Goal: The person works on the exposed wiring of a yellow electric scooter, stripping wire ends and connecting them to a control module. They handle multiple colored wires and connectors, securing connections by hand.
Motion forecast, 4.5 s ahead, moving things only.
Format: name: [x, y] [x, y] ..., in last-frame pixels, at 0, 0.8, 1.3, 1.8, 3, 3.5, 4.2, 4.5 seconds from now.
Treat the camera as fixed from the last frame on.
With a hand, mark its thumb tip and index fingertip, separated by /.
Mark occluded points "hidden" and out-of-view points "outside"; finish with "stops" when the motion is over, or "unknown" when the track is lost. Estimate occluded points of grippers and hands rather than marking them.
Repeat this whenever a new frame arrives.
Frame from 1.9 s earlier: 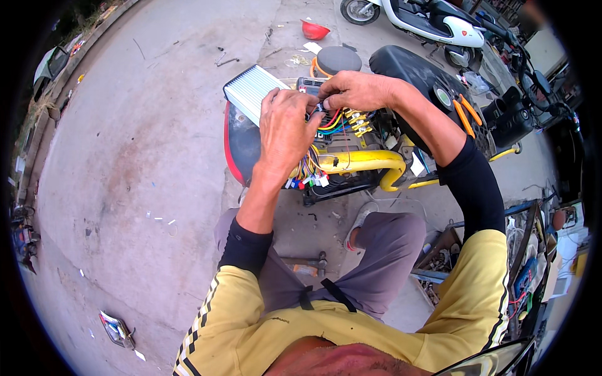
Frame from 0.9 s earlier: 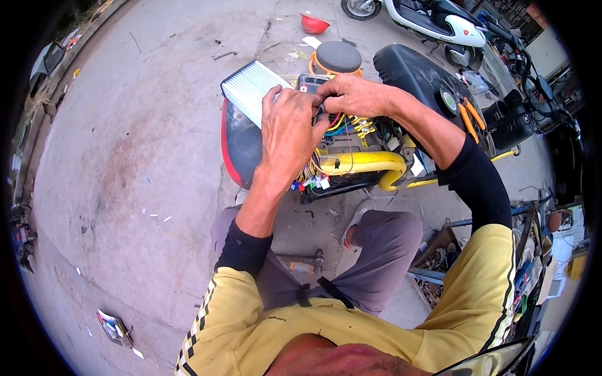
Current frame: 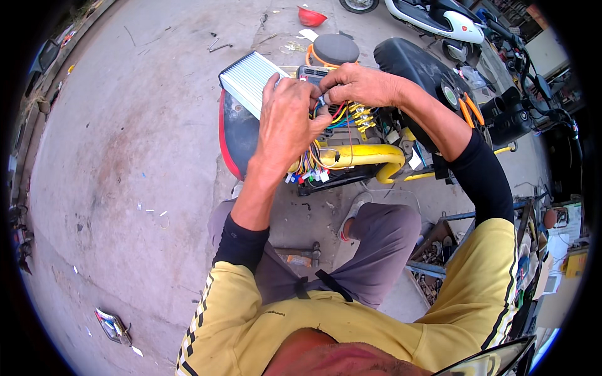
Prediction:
white plastic wire connector: [321, 101] hidden hidden hidden hidden hidden [308, 100] [312, 101]
left hand: [319, 109]/[315, 93] [318, 107]/[319, 91] [322, 107]/[318, 93] [327, 110]/[319, 97] [335, 111]/[324, 97] [338, 108]/[326, 95] [308, 110]/[302, 95] [309, 109]/[306, 93]
right hand: [328, 101]/[320, 100] [327, 99]/[318, 96] [328, 98]/[323, 97] [329, 102]/[324, 102] [337, 108]/[332, 104] [338, 108]/[334, 103] [350, 93]/[338, 83] [350, 88]/[338, 75]

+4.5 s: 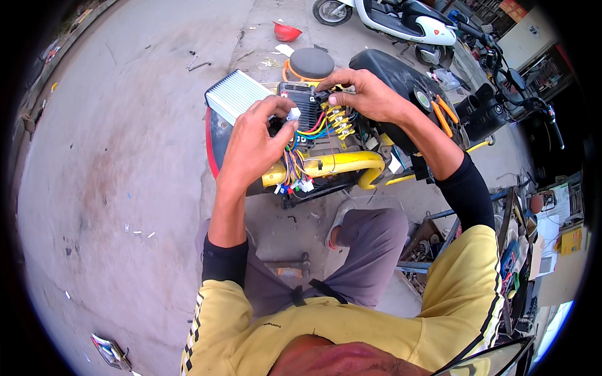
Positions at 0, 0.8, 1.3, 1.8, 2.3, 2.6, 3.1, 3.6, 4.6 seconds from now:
white plastic wire connector: [293, 114] [306, 109] [309, 112] [309, 114] [280, 120] [271, 118] [264, 122] [273, 123] [277, 114]
black plastic wire connector: [323, 96] [321, 100] [319, 104] [318, 106] [310, 104] stops
left hand: [292, 122]/[288, 106] [298, 119]/[295, 105] [305, 121]/[300, 108] [306, 124]/[300, 113] [280, 133]/[284, 118] [278, 125]/[278, 113] [272, 129]/[276, 116] [276, 132]/[285, 112] [280, 124]/[277, 102]
right hand: [329, 99]/[316, 88] [326, 106]/[316, 95] [325, 109]/[315, 96] [325, 112]/[316, 98] [341, 101]/[335, 75] [358, 156]/[355, 146] [331, 153]/[325, 159] [323, 166]/[323, 157] [332, 156]/[323, 159]

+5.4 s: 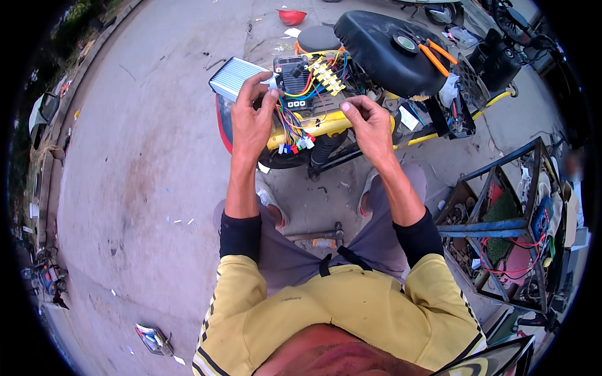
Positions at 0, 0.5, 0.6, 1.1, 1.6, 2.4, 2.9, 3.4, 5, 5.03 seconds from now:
white plastic wire connector: [271, 83] [278, 80] [277, 78] [275, 78] [276, 78] [275, 78] [282, 78] [292, 77] stops
left hand: [276, 91]/[271, 75] [282, 87]/[275, 74] [281, 86]/[274, 73] [278, 85]/[273, 72] [278, 85]/[273, 73] [278, 85]/[271, 74] [285, 86]/[277, 77] [291, 86]/[284, 74] [299, 83]/[290, 82] [299, 83]/[290, 83]
right hand: [342, 106]/[342, 107] [368, 61]/[368, 57] [367, 56]/[367, 51] [339, 59]/[332, 51] [340, 61]/[335, 58] [337, 58]/[328, 49] [306, 74]/[296, 64] [308, 68]/[297, 65] stops

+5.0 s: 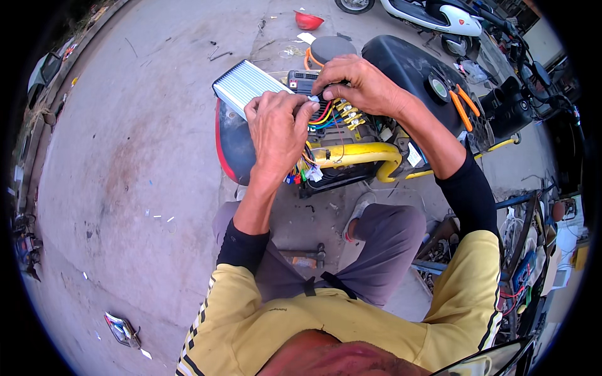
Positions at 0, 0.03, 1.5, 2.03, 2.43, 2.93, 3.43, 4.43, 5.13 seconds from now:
bundle of multicolored wires with plugs: [306, 166] [306, 166] [314, 174] [318, 168] [313, 168] [314, 169] [313, 169] [311, 162] [314, 167]
left hand: [315, 106]/[304, 103] [315, 106]/[304, 103] [319, 171]/[320, 155] [318, 156]/[320, 152] [309, 153]/[307, 148] [311, 154]/[311, 150] [310, 152]/[308, 149] [313, 160]/[310, 153] [311, 151]/[305, 144]
right hand: [327, 95]/[318, 89] [327, 94]/[318, 90] [347, 145]/[348, 137] [328, 153]/[331, 139] [321, 151]/[324, 143] [323, 152]/[327, 146] [325, 149]/[328, 143] [334, 140]/[333, 134] [327, 147]/[328, 140]

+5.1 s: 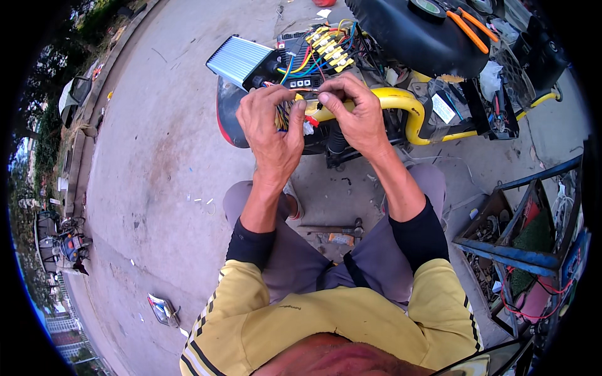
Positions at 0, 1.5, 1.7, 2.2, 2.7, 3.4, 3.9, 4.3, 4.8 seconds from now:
left hand: [302, 104]/[289, 96] [300, 102]/[297, 101] [303, 102]/[300, 100] [306, 105]/[302, 105] [304, 102]/[301, 103] [300, 104]/[297, 100] [298, 102]/[296, 97] [297, 101]/[294, 91] [305, 102]/[302, 93]

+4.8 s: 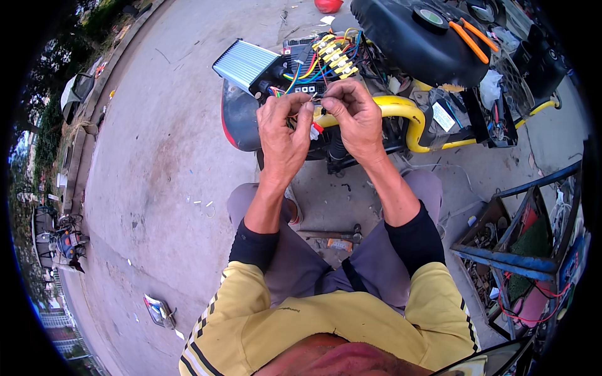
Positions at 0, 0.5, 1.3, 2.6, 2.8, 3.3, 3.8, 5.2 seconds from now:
thin reddish-brown wire: [325, 86] [322, 82] [318, 83] [322, 82] [324, 83] [312, 85] [313, 83] [319, 83]
bundle of multicolored wires with plugs: [301, 122] [302, 122] [302, 122] [302, 123] [302, 123] [292, 123] [289, 122] [298, 121]
left hand: [310, 108]/[306, 99] [311, 107]/[307, 100] [303, 101]/[303, 103] [294, 99]/[293, 97] [292, 101]/[290, 97] [278, 95]/[279, 93] [275, 92]/[274, 90] [305, 103]/[302, 97]
right hand: [323, 101]/[329, 93] [320, 100]/[318, 89] [315, 104]/[312, 98] [324, 95]/[325, 88] [325, 94]/[326, 89] [315, 88]/[316, 83] [316, 90]/[316, 84] [316, 99]/[318, 92]

